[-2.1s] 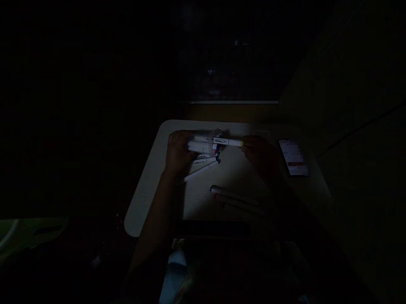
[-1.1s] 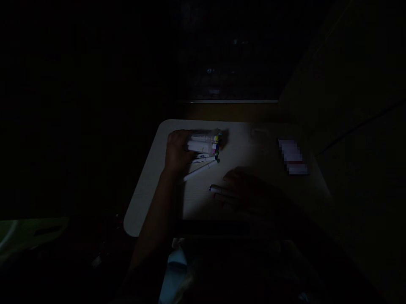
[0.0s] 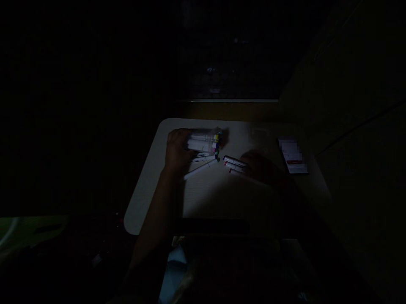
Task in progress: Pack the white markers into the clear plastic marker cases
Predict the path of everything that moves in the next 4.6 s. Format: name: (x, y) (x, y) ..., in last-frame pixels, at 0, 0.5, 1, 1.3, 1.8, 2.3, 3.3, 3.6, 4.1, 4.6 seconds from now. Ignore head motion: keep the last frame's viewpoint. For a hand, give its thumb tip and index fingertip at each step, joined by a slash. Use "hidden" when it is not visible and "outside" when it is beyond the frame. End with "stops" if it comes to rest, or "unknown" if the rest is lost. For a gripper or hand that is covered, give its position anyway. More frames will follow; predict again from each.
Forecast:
white marker with dark blue caps: (245, 165) (246, 163) (254, 149) (259, 139) (248, 140) (235, 142) (223, 140) (210, 139) (200, 136) hidden
right hand: (244, 168)/(241, 164) (253, 167)/(254, 166) (261, 151)/(259, 148) (271, 139)/(273, 137) (259, 141)/(260, 138) (244, 148)/(242, 139) (241, 146)/(243, 141) (241, 146)/(237, 145) (216, 174)/(213, 142) (212, 177)/(203, 149)

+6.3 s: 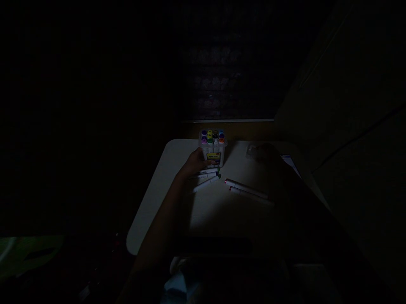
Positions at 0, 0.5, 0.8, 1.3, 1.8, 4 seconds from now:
clear plastic marker case with markers: (213, 149) (228, 152) (228, 152) (231, 153) (234, 153) (265, 143)
clear case lid with white handle: (249, 142) (237, 127) (230, 136) (232, 137) (235, 137) (269, 127)
left hand: (217, 163)/(211, 152) (233, 165)/(226, 150) (233, 166)/(227, 150) (234, 165)/(229, 151) (236, 165)/(231, 150) (255, 155)/(247, 134)

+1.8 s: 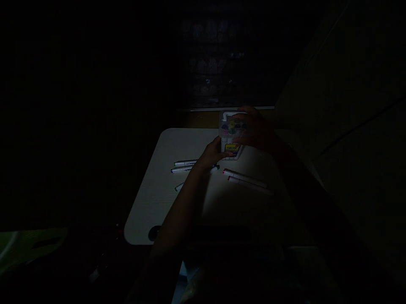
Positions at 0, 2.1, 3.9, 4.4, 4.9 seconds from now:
clear plastic marker case with markers: (232, 140) (265, 131) hidden hidden (273, 121)
clear case lid with white handle: (233, 123) (270, 112) hidden hidden (277, 111)
left hand: (234, 154)/(229, 139) (255, 144)/(246, 122) (188, 122)/(186, 118) (187, 121)/(185, 119) (184, 117)/(172, 99)
right hand: (232, 143)/(230, 120) (275, 116)/(282, 88) unknown

